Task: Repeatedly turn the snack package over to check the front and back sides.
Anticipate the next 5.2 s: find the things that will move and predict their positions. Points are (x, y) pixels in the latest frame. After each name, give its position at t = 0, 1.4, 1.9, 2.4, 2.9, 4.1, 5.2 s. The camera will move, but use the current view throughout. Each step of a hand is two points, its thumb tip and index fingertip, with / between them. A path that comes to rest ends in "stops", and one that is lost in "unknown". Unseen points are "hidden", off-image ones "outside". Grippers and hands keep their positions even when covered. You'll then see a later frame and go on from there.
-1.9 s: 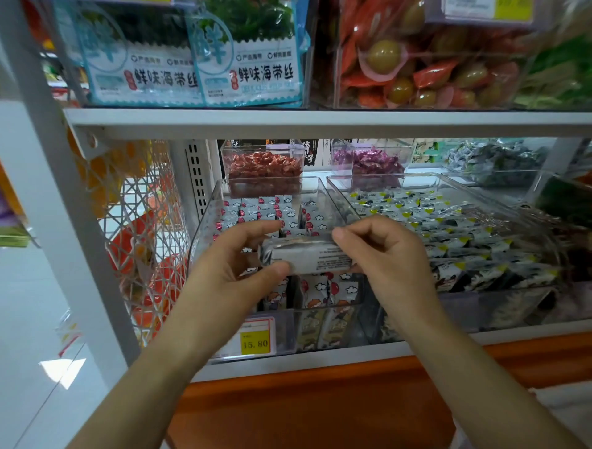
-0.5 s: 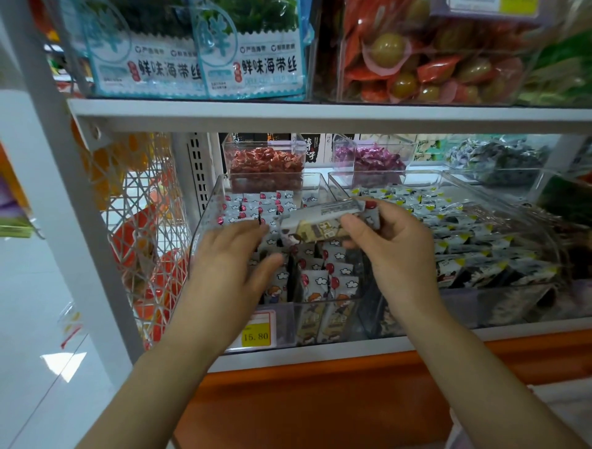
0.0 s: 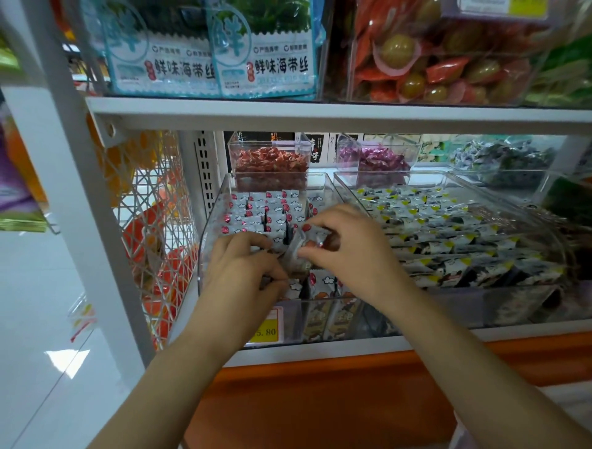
small white and yellow cartoon snack packet: hidden (286, 246) (311, 225) (318, 230) (319, 226) (314, 234) (327, 251)
left hand: (280, 283)/(282, 285) (244, 262)/(265, 241) (280, 239)/(276, 210) (286, 248)/(278, 225) (266, 231)/(272, 231) (277, 233)/(282, 208) (307, 260)/(309, 226)
right hand: (294, 246)/(300, 217) (275, 227)/(281, 227) (357, 202)/(350, 206) (363, 211)/(357, 218) (372, 201)/(356, 219) (353, 216)/(354, 224) (343, 225)/(351, 242)

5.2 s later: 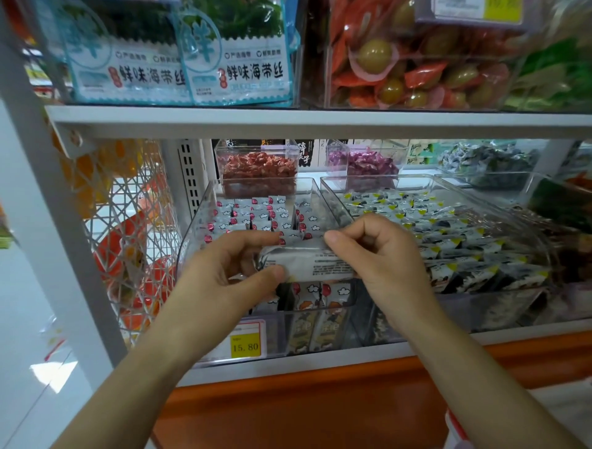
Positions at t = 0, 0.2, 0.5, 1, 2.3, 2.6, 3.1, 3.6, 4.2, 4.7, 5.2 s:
small white and yellow cartoon snack packet: (308, 262) (302, 272) (299, 275) (302, 270) (262, 266) hidden hidden hidden hidden hidden hidden
small white and yellow cartoon snack packet: hidden hidden hidden hidden hidden hidden (270, 215) (293, 239) (291, 239) (285, 247) (304, 262)
left hand: (285, 273)/(288, 236) (278, 259)/(277, 270) (280, 262)/(276, 269) (279, 264)/(275, 264) (249, 283)/(243, 243) (245, 271)/(238, 235) (224, 253)/(228, 225) (241, 235)/(254, 245) (240, 251)/(247, 256) (248, 247)/(251, 242) (280, 273)/(282, 239)
right hand: (324, 234)/(333, 251) (316, 242)/(324, 254) (314, 243)/(321, 256) (315, 238)/(324, 261) (272, 248)/(252, 253) (260, 227)/(254, 225) (291, 182)/(292, 187) (342, 236)/(331, 230) (341, 243)/(334, 224) (328, 247)/(329, 243) (332, 234)/(330, 260)

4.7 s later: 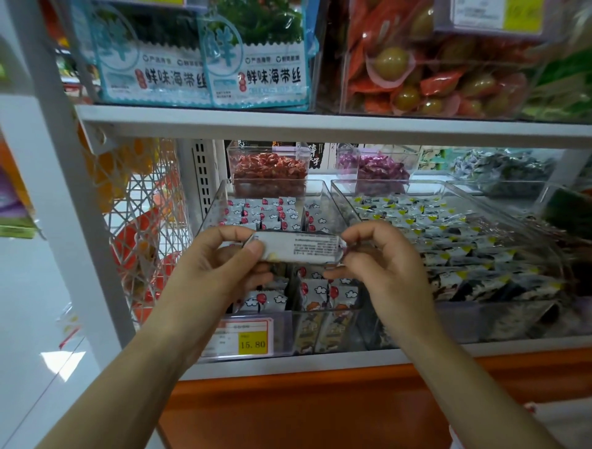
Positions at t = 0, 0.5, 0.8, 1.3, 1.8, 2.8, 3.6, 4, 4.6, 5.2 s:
small white and yellow cartoon snack packet: (296, 248) (314, 264) (308, 280) (300, 285) (299, 289) (338, 226) (302, 225) hidden hidden hidden
small white and yellow cartoon snack packet: hidden hidden hidden hidden hidden hidden hidden hidden (271, 233) (301, 211)
left hand: (260, 247)/(262, 242) (291, 273)/(293, 240) (291, 270)/(276, 273) (281, 264)/(278, 275) (278, 266)/(264, 296) (275, 247)/(277, 218) (287, 268)/(283, 255) (280, 267)/(288, 262) (245, 249)/(257, 229) (249, 233)/(248, 200)
right hand: (338, 250)/(339, 246) (342, 237)/(340, 262) (326, 247)/(323, 266) (321, 249)/(317, 268) (314, 255)/(309, 272) (362, 220)/(365, 204) (300, 212)/(311, 199) (261, 241)/(264, 239) (267, 229)/(268, 228) (336, 185)/(335, 189)

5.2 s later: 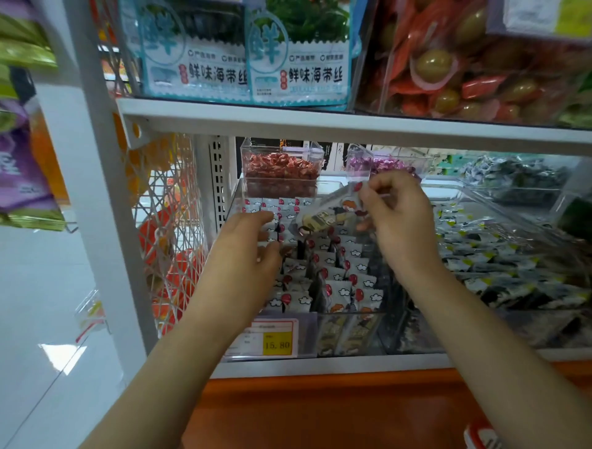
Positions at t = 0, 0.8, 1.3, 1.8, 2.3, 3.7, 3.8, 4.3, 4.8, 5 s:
small white and yellow cartoon snack packet: (327, 212) (336, 232) (335, 229) (337, 238) (345, 256) (343, 272) (340, 270) (363, 216) (346, 208) (303, 224)
left hand: (275, 233)/(273, 199) (284, 226)/(303, 250) (294, 242)/(309, 241) (307, 245)/(307, 219) (323, 259)/(322, 226) (324, 265)/(325, 251) (319, 262)/(323, 251) (288, 219)/(294, 213) (300, 250)/(296, 252) (297, 256)/(302, 241)
right hand: (363, 186)/(364, 191) (386, 228)/(374, 226) (383, 234)/(381, 227) (371, 240)/(370, 222) (371, 236)/(370, 247) (368, 247)/(365, 262) (366, 243)/(363, 260) (386, 215)/(387, 204) (359, 201)/(371, 196) (298, 208)/(313, 200)

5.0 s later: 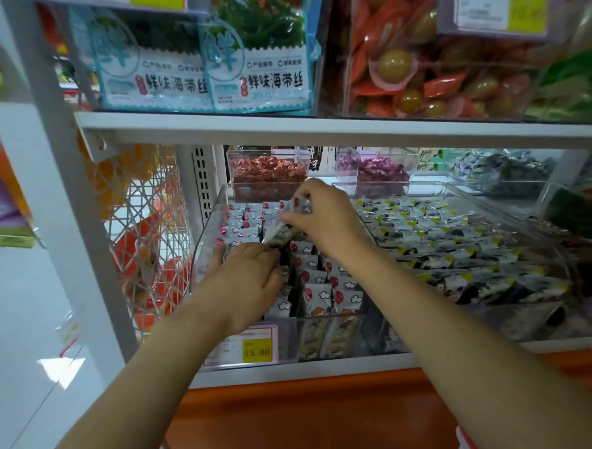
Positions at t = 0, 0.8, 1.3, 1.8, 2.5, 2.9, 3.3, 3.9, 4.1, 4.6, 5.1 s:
small white and yellow cartoon snack packet: hidden hidden (272, 235) (278, 222) (315, 233) (307, 230) (320, 226) (314, 241) (318, 246) (322, 266) (314, 263)
left hand: (279, 261)/(285, 245) (275, 261)/(267, 242) (275, 265)/(270, 250) (273, 259)/(268, 241) (272, 233)/(287, 233) (255, 225)/(268, 239) (277, 246)/(288, 243) (290, 242)/(294, 222) (292, 252)/(297, 222) (303, 252)/(299, 256) (294, 244)/(294, 255)
right hand: (278, 212)/(293, 203) (284, 219)/(270, 223) (268, 232)/(271, 233) (277, 208)/(282, 213) (362, 219)/(359, 225) (356, 234)/(352, 225) (371, 225)/(367, 219) (352, 231)/(340, 218) (342, 232)/(339, 229) (340, 232)/(342, 250) (335, 234)/(335, 252)

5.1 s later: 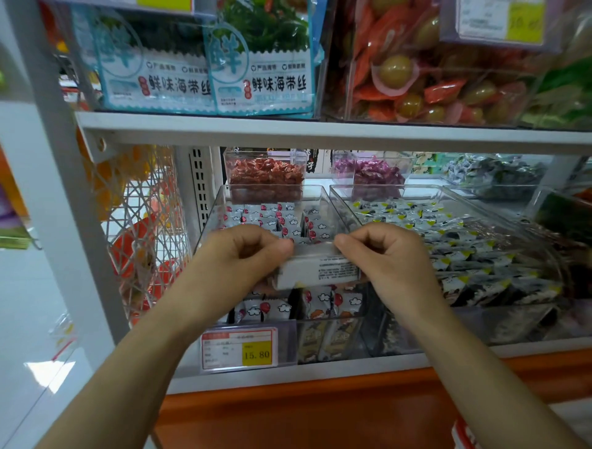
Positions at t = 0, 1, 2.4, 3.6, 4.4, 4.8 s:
small white and yellow cartoon snack packet: (314, 266) (294, 234) (275, 225) hidden hidden hidden
small white and yellow cartoon snack packet: hidden hidden hidden (273, 226) (289, 201) (310, 236)
left hand: (294, 246)/(294, 258) (275, 235)/(282, 222) (278, 260)/(273, 238) (277, 254)/(270, 233) (249, 235)/(246, 206) (267, 241)/(270, 223)
right hand: (335, 237)/(334, 254) (315, 245)/(317, 211) (264, 230)/(272, 216) (270, 224)/(273, 223) (306, 181)/(308, 193) (352, 224)/(350, 230)

